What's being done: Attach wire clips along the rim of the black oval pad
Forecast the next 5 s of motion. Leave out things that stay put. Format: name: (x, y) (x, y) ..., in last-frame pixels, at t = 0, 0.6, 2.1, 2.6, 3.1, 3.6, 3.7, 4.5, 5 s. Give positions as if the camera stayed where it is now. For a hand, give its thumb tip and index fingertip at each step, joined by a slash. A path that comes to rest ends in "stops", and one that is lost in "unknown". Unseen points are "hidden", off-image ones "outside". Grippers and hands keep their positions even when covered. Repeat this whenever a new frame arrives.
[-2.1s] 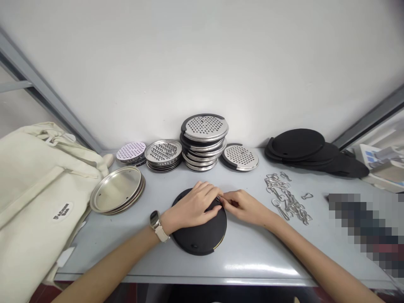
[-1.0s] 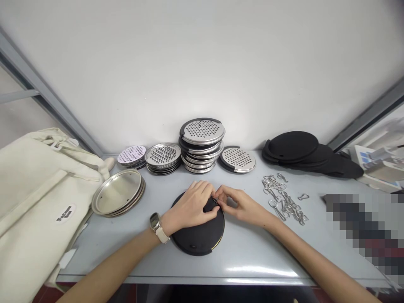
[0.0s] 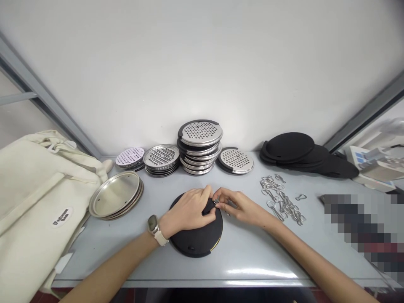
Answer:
right hand: (219, 204)/(215, 202) (216, 203)/(210, 200) (218, 200)/(216, 201) (222, 205)/(220, 206) (220, 203)/(229, 209) stops

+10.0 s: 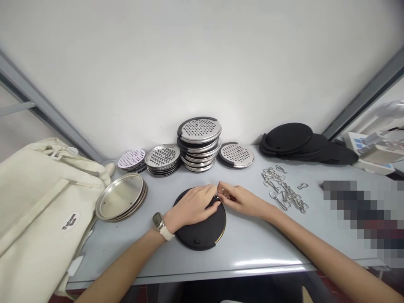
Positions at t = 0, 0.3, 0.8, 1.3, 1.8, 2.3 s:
left hand: (218, 202)/(214, 202) (214, 197)/(212, 199) (211, 194)/(212, 199) (216, 202)/(214, 201) stops
right hand: (220, 197)/(223, 199) (219, 197)/(222, 201) (219, 197)/(229, 206) (221, 200)/(233, 206) (221, 200)/(231, 206) (221, 198)/(230, 204)

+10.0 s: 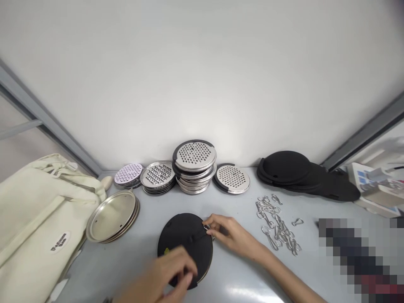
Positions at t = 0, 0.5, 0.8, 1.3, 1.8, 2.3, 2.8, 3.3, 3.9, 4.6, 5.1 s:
right hand: (209, 230)/(204, 228) (211, 225)/(202, 222) (211, 223)/(206, 223) (212, 226)/(208, 227) (210, 224)/(205, 221) (210, 223)/(211, 218) (210, 224)/(209, 218) (210, 225)/(212, 228) (216, 231)/(218, 234) (216, 230)/(217, 233) (214, 227)/(215, 231)

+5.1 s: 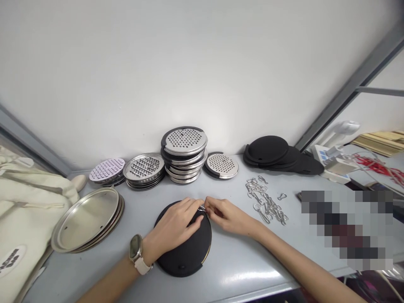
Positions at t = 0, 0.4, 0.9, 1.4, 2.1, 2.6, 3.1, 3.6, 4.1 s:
left hand: (201, 216)/(207, 208) (200, 216)/(202, 215) (199, 216)/(200, 213) (199, 217)/(200, 214) (200, 218)/(201, 203) (202, 217)/(204, 210) stops

